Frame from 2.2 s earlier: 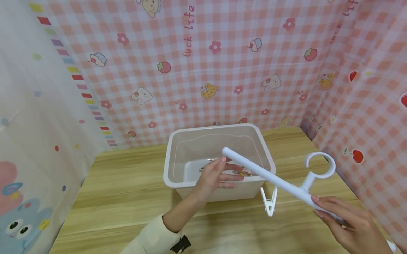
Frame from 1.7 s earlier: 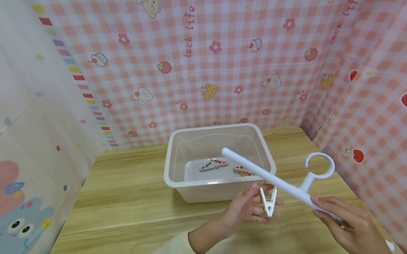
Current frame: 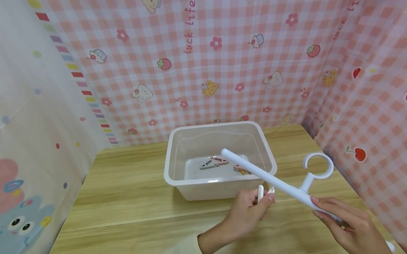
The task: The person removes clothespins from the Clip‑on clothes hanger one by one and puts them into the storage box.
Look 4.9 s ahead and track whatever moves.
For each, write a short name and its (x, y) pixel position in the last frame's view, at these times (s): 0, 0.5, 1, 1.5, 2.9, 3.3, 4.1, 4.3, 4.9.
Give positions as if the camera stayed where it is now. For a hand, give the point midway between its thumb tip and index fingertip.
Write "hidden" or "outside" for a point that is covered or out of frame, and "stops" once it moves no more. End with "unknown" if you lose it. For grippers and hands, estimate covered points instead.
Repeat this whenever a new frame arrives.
left hand: (269, 199) (264, 199) (264, 200) (268, 196) (261, 204) (262, 204) (267, 200) (267, 200) (264, 205)

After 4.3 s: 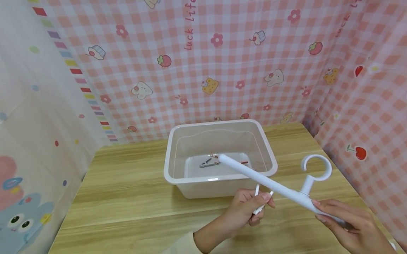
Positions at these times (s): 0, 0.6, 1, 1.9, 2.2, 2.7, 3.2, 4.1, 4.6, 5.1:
white plastic clothes hanger: (303, 199) (303, 200) (303, 200) (300, 200) (298, 199) (305, 195) (310, 195) (309, 197) stops
white clothespin with hook: (260, 202) (262, 198) (262, 200) (266, 201) (265, 200) (251, 193) (210, 159) (186, 126) (189, 123) (198, 128)
left hand: (267, 199) (265, 204) (262, 204) (262, 194) (260, 194) (246, 192) (214, 163) (191, 132) (190, 129) (200, 132)

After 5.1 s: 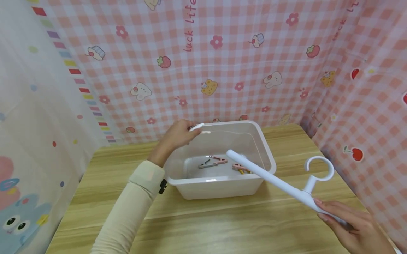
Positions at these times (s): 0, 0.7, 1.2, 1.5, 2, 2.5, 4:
white plastic clothes hanger: (305, 198) (301, 196) (285, 195) (279, 196) (267, 201) (236, 220) (227, 244)
white clothespin with hook: (198, 128) (221, 171) stops
left hand: (199, 133) (193, 122) (149, 127) (139, 130) (140, 130) (140, 135) (141, 139)
right hand: (312, 206) (309, 205) (293, 202) (285, 203) (272, 204) (245, 219) (235, 241)

